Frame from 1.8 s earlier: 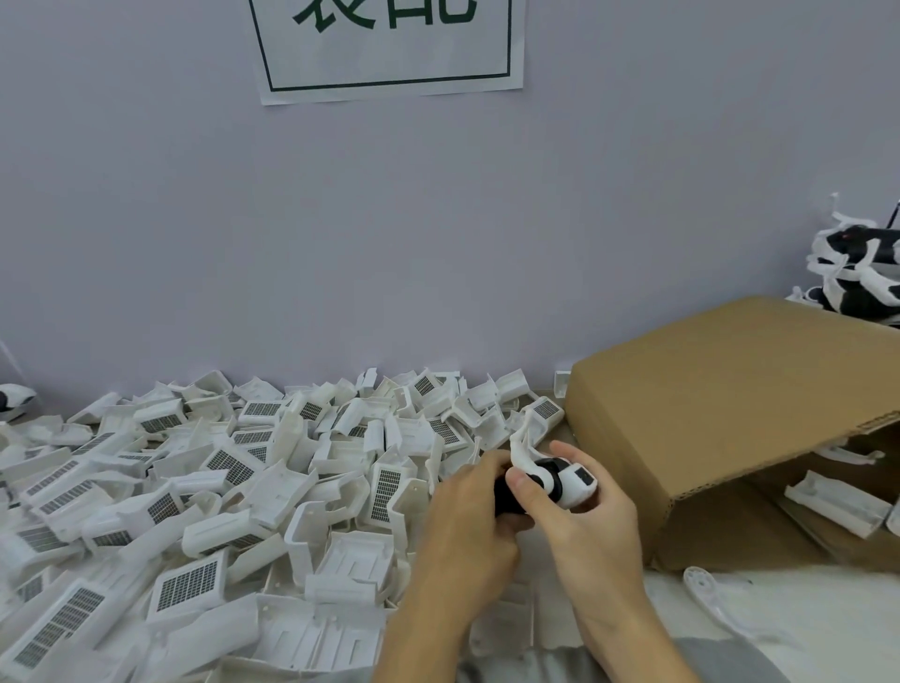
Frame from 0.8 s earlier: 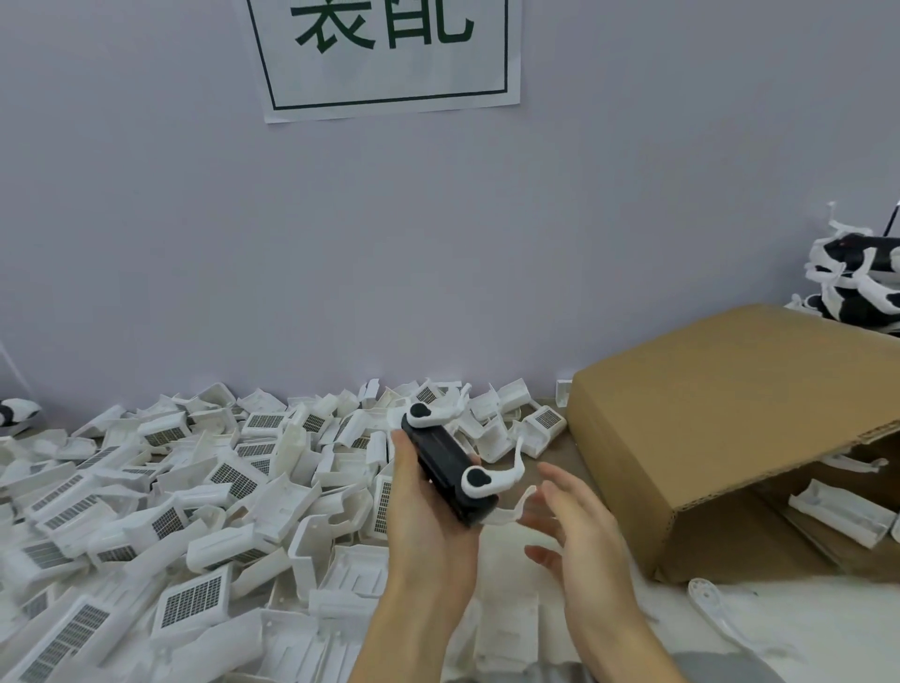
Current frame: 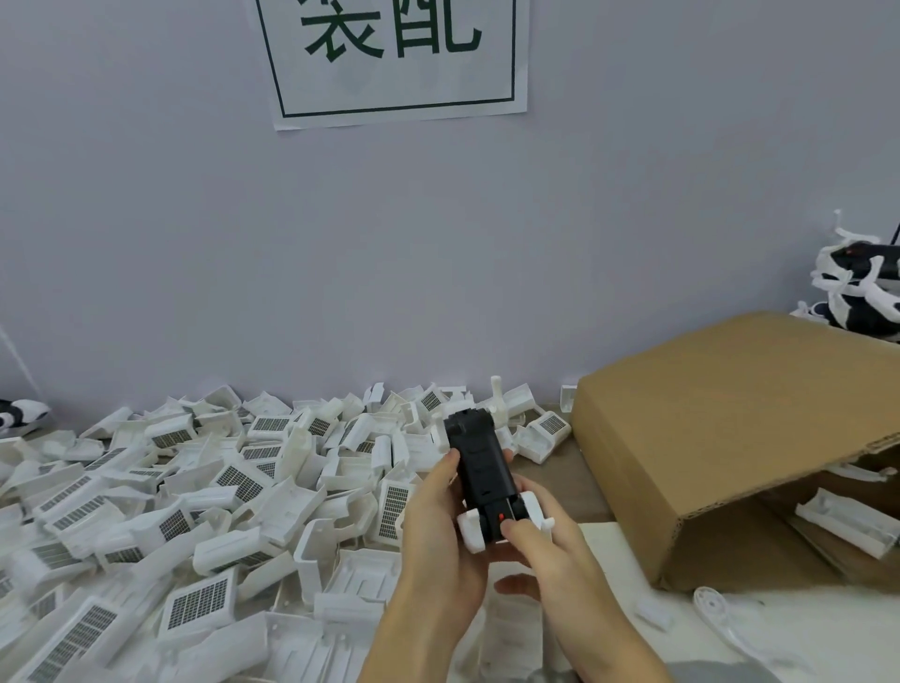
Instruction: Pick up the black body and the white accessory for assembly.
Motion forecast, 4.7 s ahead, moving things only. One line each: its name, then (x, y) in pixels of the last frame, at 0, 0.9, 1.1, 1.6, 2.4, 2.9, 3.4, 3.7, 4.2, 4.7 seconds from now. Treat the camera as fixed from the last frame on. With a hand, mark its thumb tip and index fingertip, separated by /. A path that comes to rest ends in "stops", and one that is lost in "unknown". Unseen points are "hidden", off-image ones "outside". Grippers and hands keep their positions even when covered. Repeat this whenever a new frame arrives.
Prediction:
black robot dog body with white legs: (484, 472) (484, 479) (485, 480) (486, 479) (488, 479) (485, 476) (439, 471) (447, 467) (456, 477) (439, 459)
white cover with grid panel: (512, 638) (512, 638) (512, 638) (512, 638) (512, 638) (512, 638) (512, 638) (512, 638) (512, 638) (554, 504)
left hand: (471, 450)/(516, 458) (482, 467)/(501, 455) (481, 464)/(499, 456) (479, 460)/(501, 456) (482, 464)/(501, 464) (481, 463)/(505, 454) (424, 457)/(449, 435) (437, 448)/(462, 442) (471, 446)/(474, 450) (445, 433)/(439, 418)
right hand: (501, 521)/(485, 475) (487, 529)/(480, 472) (487, 535)/(478, 475) (490, 526)/(483, 472) (494, 533)/(483, 473) (490, 529)/(485, 471) (510, 544)/(481, 475) (542, 554)/(518, 548) (521, 582)/(512, 567) (581, 514)/(580, 517)

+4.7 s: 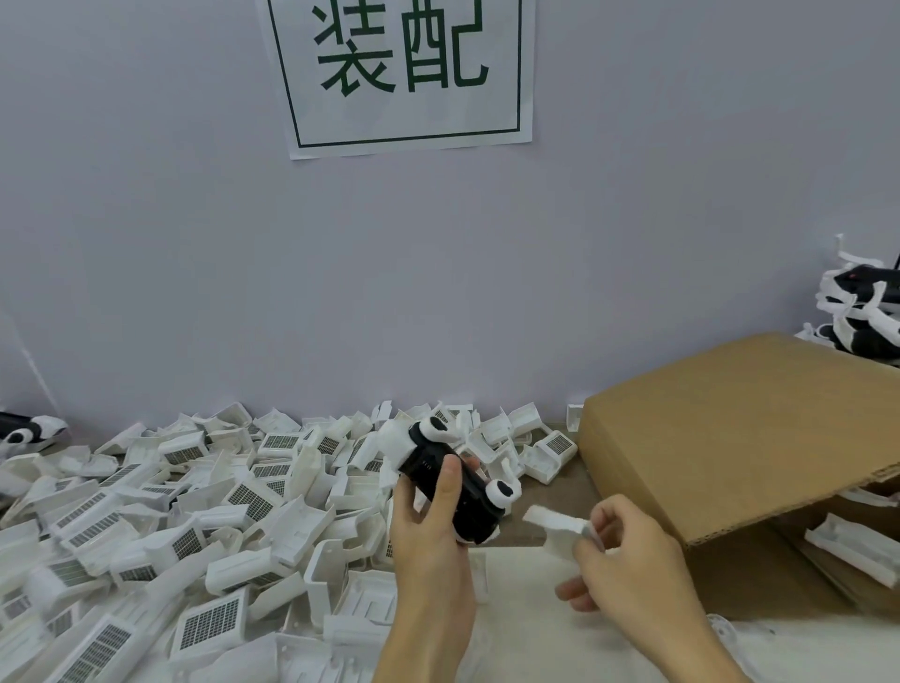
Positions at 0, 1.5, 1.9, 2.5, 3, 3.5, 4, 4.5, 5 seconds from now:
black robot dog body with white legs: (447, 482) (512, 502) (517, 495) (506, 495) (520, 510) (528, 519) (533, 524) (533, 521) (524, 506)
white cover with grid panel: (561, 530) (553, 487) (533, 498) (514, 500) (520, 514) (525, 523) (532, 527) (533, 525) (524, 506)
left hand: (453, 457)/(447, 441) (499, 489)/(515, 460) (508, 482)/(536, 456) (515, 485)/(524, 462) (511, 474)/(537, 488) (516, 473)/(552, 514) (517, 473)/(558, 514) (522, 475)/(561, 515) (511, 476)/(543, 499)
right hand: (588, 537)/(587, 541) (531, 504)/(557, 458) (502, 513)/(536, 465) (505, 530)/(514, 477) (533, 489)/(518, 498) (539, 481)/(501, 495) (539, 480)/(508, 520) (542, 481)/(505, 513) (530, 494)/(507, 500)

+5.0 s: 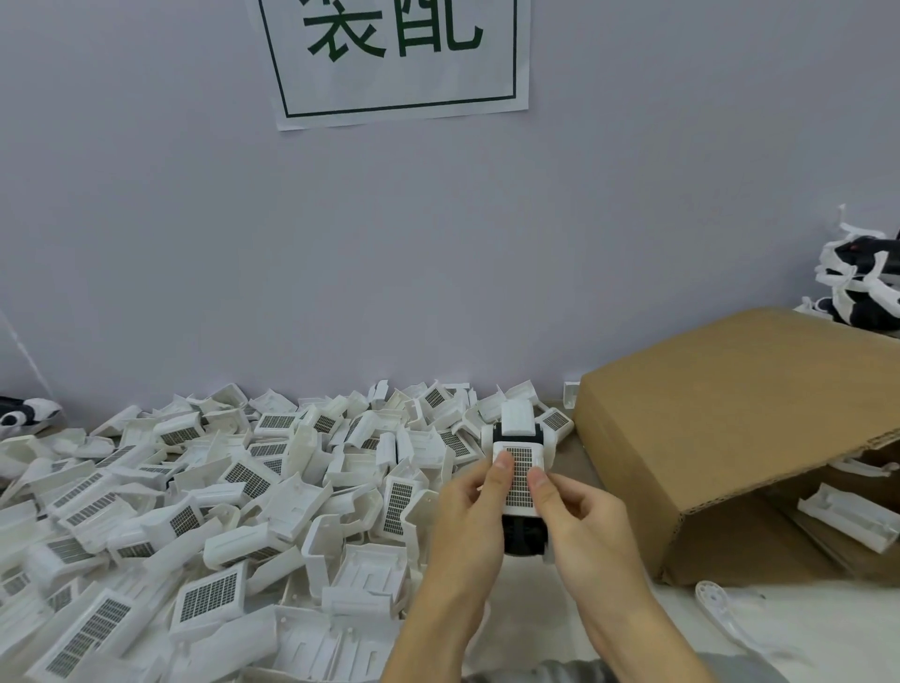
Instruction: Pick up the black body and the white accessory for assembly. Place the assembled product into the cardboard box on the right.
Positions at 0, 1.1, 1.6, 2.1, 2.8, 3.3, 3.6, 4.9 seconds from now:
black robot dog body with white legs: (520, 479) (511, 464) (549, 466) (542, 478) (542, 474) (544, 489) (533, 484) (899, 79)
white cover with grid panel: (519, 476) (514, 454) (550, 450) (551, 456) (553, 452) hidden hidden hidden
left hand: (507, 449)/(539, 472) (508, 448)/(531, 444) (460, 451)/(493, 477) (463, 440)/(487, 418) (462, 441)/(485, 423) (489, 452)/(510, 424) (514, 478)/(507, 423) (508, 511)/(537, 513)
right hand: (526, 467)/(504, 474) (513, 471)/(528, 445) (566, 461)/(574, 446) (573, 466)/(545, 476) (579, 464)/(539, 465) (557, 491)/(525, 496) (552, 474)/(505, 492) (886, 97)/(847, 106)

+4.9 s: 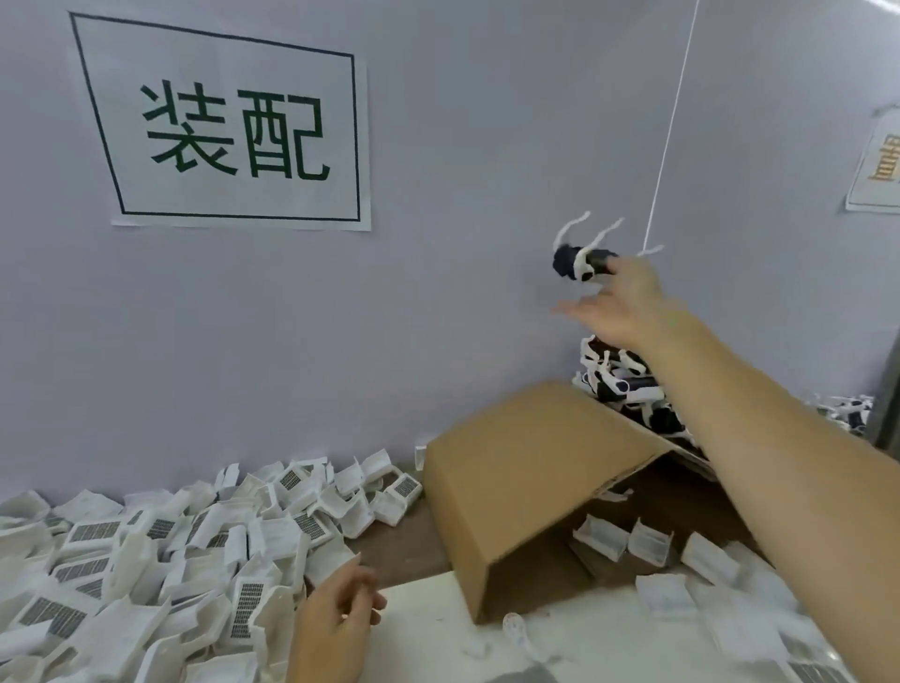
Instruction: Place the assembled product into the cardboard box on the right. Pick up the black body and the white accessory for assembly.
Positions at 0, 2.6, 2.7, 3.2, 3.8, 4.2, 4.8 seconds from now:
black robot dog body with white legs: hidden outside outside (310, 580) (416, 556) (421, 545) (394, 552)
left hand: (358, 588)/(383, 586) outside outside (231, 532)/(243, 553) (392, 549)/(384, 575) (377, 585)/(399, 564) (386, 536)/(397, 549)
right hand: (584, 274)/(571, 269) (408, 629)/(377, 645) (410, 624)/(375, 642) (378, 628)/(355, 598) (465, 542)/(399, 583) (416, 562)/(420, 551) (370, 615)/(401, 552)

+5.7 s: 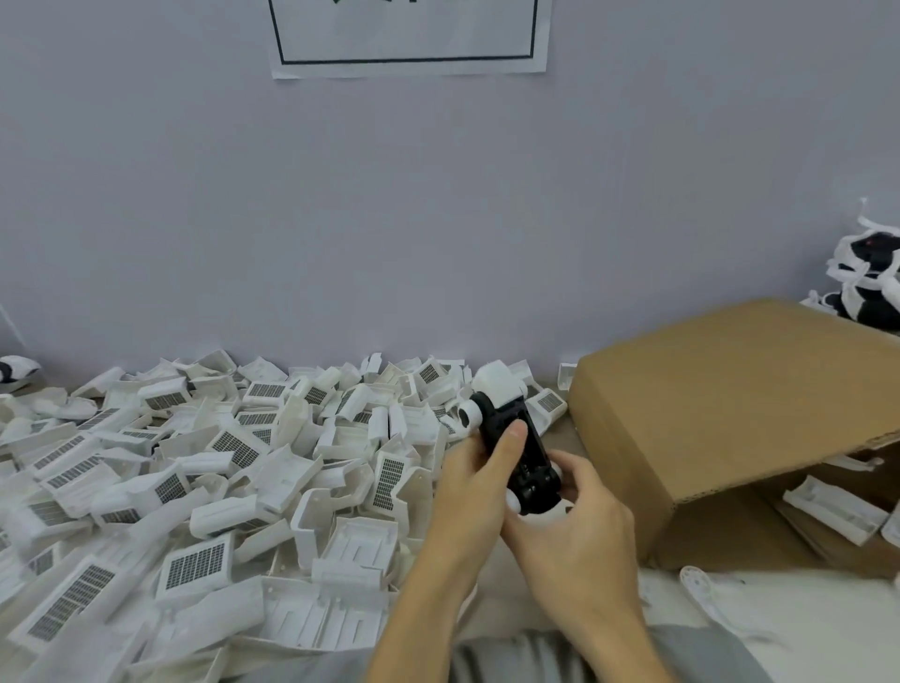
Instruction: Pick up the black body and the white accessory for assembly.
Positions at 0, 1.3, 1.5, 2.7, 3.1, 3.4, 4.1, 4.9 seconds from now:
black robot dog body with white legs: (516, 444) (577, 470) (575, 469) (468, 440) (489, 439) (497, 441) stops
left hand: (521, 420)/(539, 435) (568, 498)/(580, 482) (568, 493)/(575, 471) (474, 407)/(482, 414) (460, 410)/(493, 412) (463, 416)/(500, 410) (471, 418)/(507, 421) (468, 421)/(504, 420)
right hand: (478, 500)/(525, 465) (539, 454)/(576, 429) (544, 448)/(577, 428) (551, 476)/(517, 468) (510, 492)/(495, 454) (500, 481)/(502, 454) (506, 492)/(507, 462) (503, 497)/(502, 458)

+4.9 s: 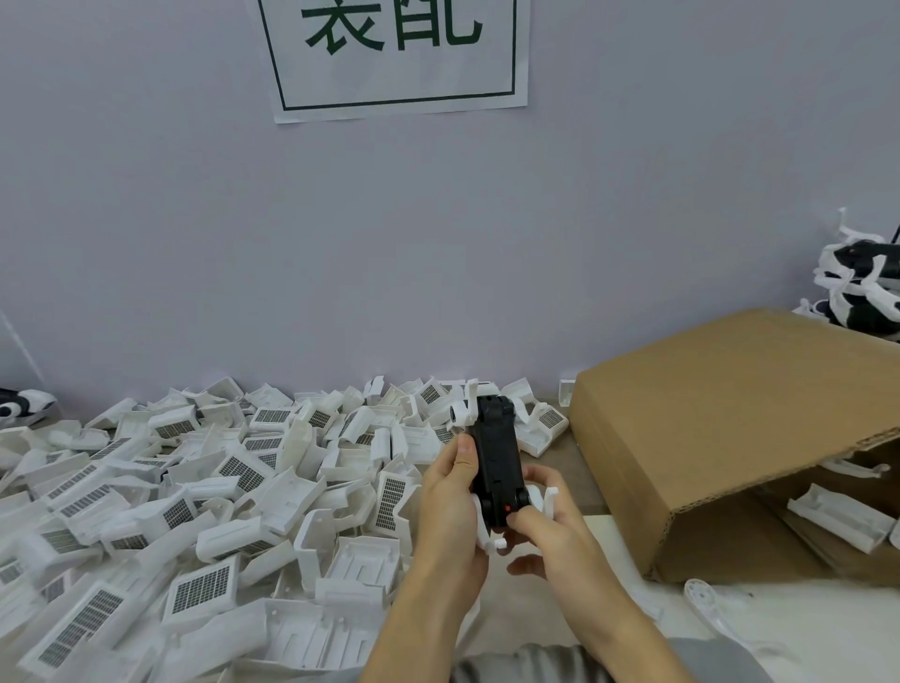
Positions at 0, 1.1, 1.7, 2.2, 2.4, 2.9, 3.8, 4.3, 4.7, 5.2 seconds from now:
black robot dog body with white legs: (498, 462) (500, 463) (499, 463) (460, 459) (457, 454) (477, 437) (432, 412) (509, 459) (502, 462) (523, 467)
white cover with grid panel: hidden hidden hidden hidden hidden hidden (489, 525) (539, 503) (527, 476) (541, 474)
left hand: (466, 437)/(501, 435) (468, 436)/(504, 438) (473, 435)/(505, 434) (467, 423)/(470, 431) (469, 420)/(471, 434) (482, 424)/(498, 429) (445, 409)/(445, 399) (529, 472)/(524, 448) (525, 456)/(524, 448) (517, 446)/(557, 456)
right hand: (501, 511)/(500, 473) (505, 511)/(504, 475) (505, 507)/(504, 476) (525, 470)/(520, 455) (482, 494)/(495, 467) (529, 461)/(488, 497) (514, 511)/(513, 520) (553, 463)/(541, 476) (514, 476)/(524, 450) (524, 466)/(542, 441)

